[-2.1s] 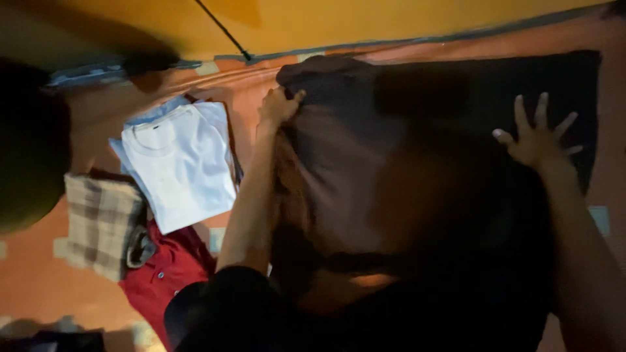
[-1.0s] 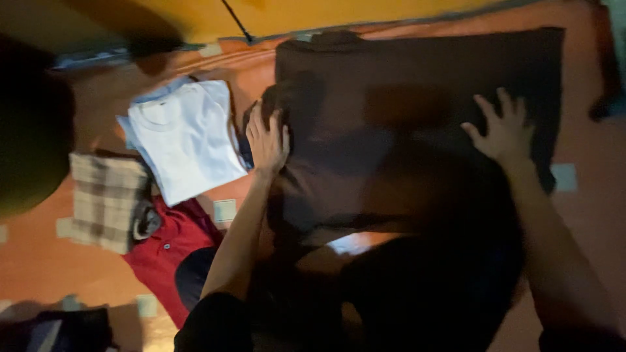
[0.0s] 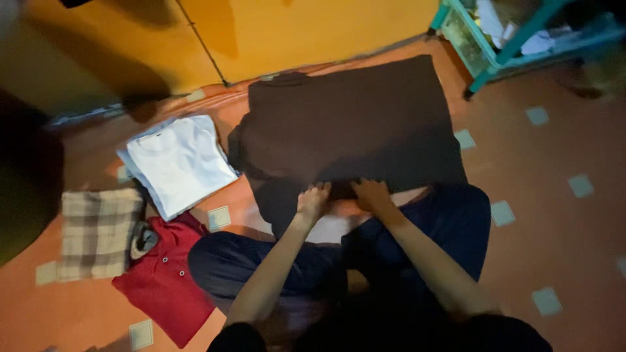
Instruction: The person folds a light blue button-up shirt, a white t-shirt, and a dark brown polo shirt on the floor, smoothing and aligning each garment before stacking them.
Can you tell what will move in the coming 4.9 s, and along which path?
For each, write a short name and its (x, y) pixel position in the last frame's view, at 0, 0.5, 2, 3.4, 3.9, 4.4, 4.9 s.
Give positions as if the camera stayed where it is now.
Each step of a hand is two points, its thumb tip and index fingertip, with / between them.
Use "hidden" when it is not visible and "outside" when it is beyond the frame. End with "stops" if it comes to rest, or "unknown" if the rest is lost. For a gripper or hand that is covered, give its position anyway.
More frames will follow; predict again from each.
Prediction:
dark brown polo shirt: (347, 132) (342, 140) (349, 129) (356, 139) stops
left hand: (323, 202)/(327, 186) (300, 219)/(303, 200) (258, 148)/(238, 135) (253, 211)/(245, 199) (276, 171)/(268, 156) (280, 180)/(273, 156) (272, 150)/(256, 144)
right hand: (358, 201)/(353, 185) (425, 174)/(424, 171) (446, 142)/(453, 127) (465, 164)/(469, 160) (327, 150)/(326, 145) (297, 139)/(300, 136) (305, 156)/(308, 148)

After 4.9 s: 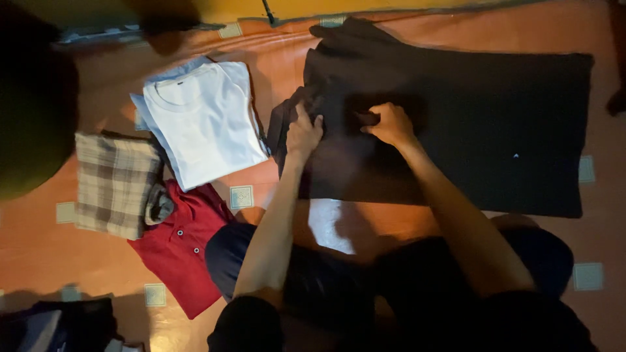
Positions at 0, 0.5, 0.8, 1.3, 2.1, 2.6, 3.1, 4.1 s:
dark brown polo shirt: (435, 127) (437, 129) (434, 127) (427, 122) (420, 116) (427, 115) (430, 125) (427, 124)
left hand: (324, 117)/(305, 105) (298, 121)/(302, 139) (313, 170)/(309, 156) (313, 159)/(309, 142) (347, 186)/(350, 159) (334, 176)/(342, 158) (323, 192)/(328, 175) (376, 35)/(387, 16)
right hand: (362, 132)/(368, 120) (367, 147)/(366, 136) (378, 169)/(366, 159) (372, 166)/(366, 148) (448, 174)/(454, 160) (499, 186)/(498, 176) (507, 180)/(503, 180) (532, 61)/(527, 36)

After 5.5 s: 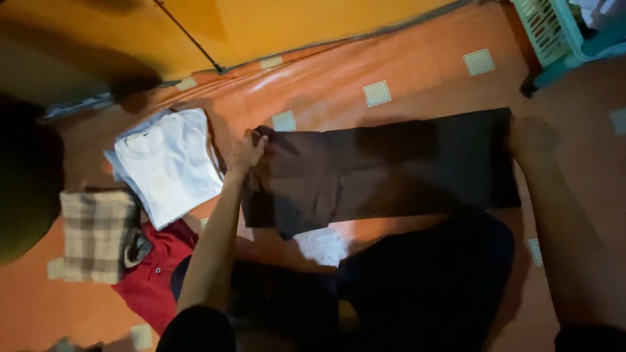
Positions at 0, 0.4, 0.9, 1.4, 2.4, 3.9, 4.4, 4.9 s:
dark brown polo shirt: (379, 171) (383, 179) (386, 177) (382, 168) (368, 168) (365, 161) (362, 153) (359, 155)
left hand: (268, 138)/(258, 136) (255, 129)/(246, 136) (245, 135)/(237, 140) (250, 137)/(235, 128) (286, 218)/(287, 194) (447, 177)/(451, 159) (500, 183)/(494, 174) (474, 178)/(470, 179)
right hand: (511, 132)/(516, 134) (497, 121)/(504, 115) (525, 123)/(524, 123) (513, 117)/(512, 113) (321, 196)/(325, 191) (499, 138)/(509, 129) (479, 140)/(490, 142) (466, 122)/(482, 129)

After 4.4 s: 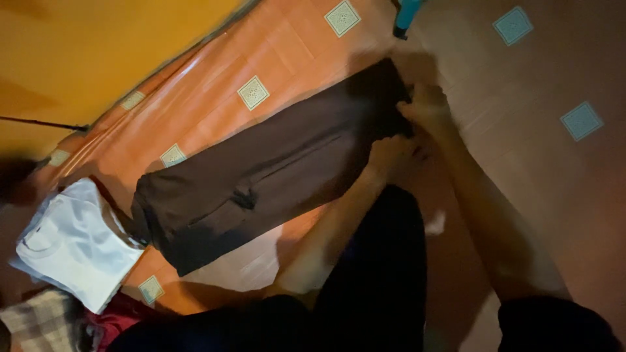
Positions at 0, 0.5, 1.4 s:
dark brown polo shirt: (282, 166) (284, 165) (250, 201)
left hand: (427, 154)/(421, 143) (410, 147)/(407, 148) (319, 207)/(310, 190)
right hand: (399, 107)/(414, 103) (378, 93)/(400, 92) (295, 137)/(300, 116)

